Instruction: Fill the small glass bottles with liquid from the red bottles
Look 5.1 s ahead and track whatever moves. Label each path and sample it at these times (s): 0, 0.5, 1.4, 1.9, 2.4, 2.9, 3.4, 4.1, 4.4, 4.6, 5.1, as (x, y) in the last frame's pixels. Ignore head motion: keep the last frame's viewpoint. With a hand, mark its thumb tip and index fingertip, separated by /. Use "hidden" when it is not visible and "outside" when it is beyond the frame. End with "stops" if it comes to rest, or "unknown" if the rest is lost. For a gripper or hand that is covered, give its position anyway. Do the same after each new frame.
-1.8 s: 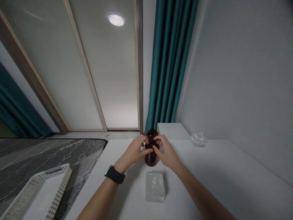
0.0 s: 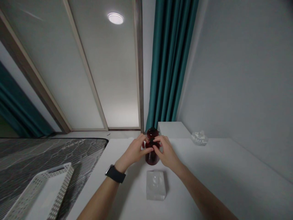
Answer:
red bottle with black cap: (152, 153) (152, 154) (152, 153) (152, 154) (152, 154) (151, 155) (154, 150) (151, 153) (143, 152) (143, 155) (134, 146)
red bottle with black cap: (152, 133) (152, 133) (152, 133) (152, 133) (152, 133) (152, 133) (152, 133) (152, 133) (152, 133) (152, 133) (150, 139)
left hand: (152, 148)/(149, 146) (152, 148)/(149, 146) (152, 147)/(149, 146) (153, 148)/(150, 146) (153, 148)/(150, 146) (153, 147)/(149, 145) (154, 146)/(151, 143) (148, 145)/(150, 145) (138, 140)/(144, 139) (141, 142)/(147, 139) (134, 137)/(138, 135)
right hand: (155, 145)/(153, 143) (156, 146)/(153, 140) (155, 146)/(151, 137) (155, 146)/(151, 136) (156, 147)/(152, 136) (148, 157)/(150, 136) (149, 158)/(152, 132) (154, 156)/(150, 138) (156, 147)/(152, 138) (157, 144)/(152, 139) (155, 134)/(152, 127)

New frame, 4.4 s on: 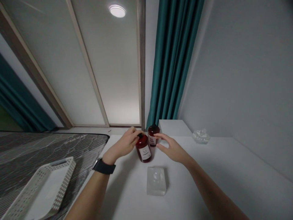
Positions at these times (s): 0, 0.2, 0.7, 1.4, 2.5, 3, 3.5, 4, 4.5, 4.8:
red bottle with black cap: (144, 149) (144, 152) (135, 143) (125, 143) (115, 140) (113, 137) (111, 134) stops
red bottle with black cap: (154, 136) (154, 136) (152, 136) (139, 141) (127, 139) (125, 137) (124, 135) stops
left hand: (139, 137)/(146, 136) (142, 138)/(148, 136) (135, 133)/(139, 131) (125, 134)/(129, 129) (118, 151)/(113, 144) (115, 148)/(112, 143) (114, 144)/(112, 138) (113, 144)/(110, 137) stops
right hand: (158, 144)/(153, 135) (158, 141)/(153, 135) (156, 131)/(154, 124) (139, 136)/(136, 129) (129, 149)/(127, 131) unknown

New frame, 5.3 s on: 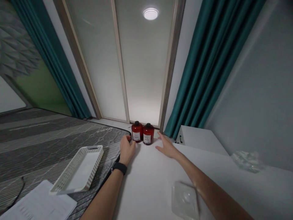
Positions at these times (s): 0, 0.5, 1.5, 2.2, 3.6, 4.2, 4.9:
small square glass bottle: (185, 200) (185, 200) (182, 194) (185, 190) (264, 176) stops
left hand: (133, 140)/(131, 137) (142, 145)/(143, 146) outside/(181, 191) (184, 205)/(181, 188) (275, 191)/(260, 170) (264, 186)/(255, 168) (263, 184)/(253, 167)
right hand: (156, 147)/(157, 132) (174, 157)/(168, 149) (186, 218)/(185, 181) (190, 213)/(187, 184) (275, 191)/(267, 172) (280, 192)/(271, 170) (275, 189)/(277, 170)

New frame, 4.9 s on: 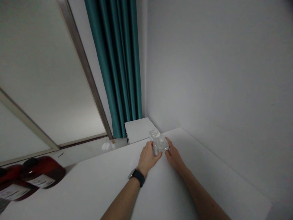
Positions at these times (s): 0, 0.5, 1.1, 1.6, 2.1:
left hand: (160, 152)/(155, 143) (160, 152)/(156, 143) (160, 152)/(155, 143) (155, 152)/(154, 151) (145, 160)/(146, 160)
right hand: (167, 151)/(165, 137) (167, 150)/(165, 137) (167, 151)/(166, 137) (167, 149)/(170, 137) (165, 159)/(168, 146)

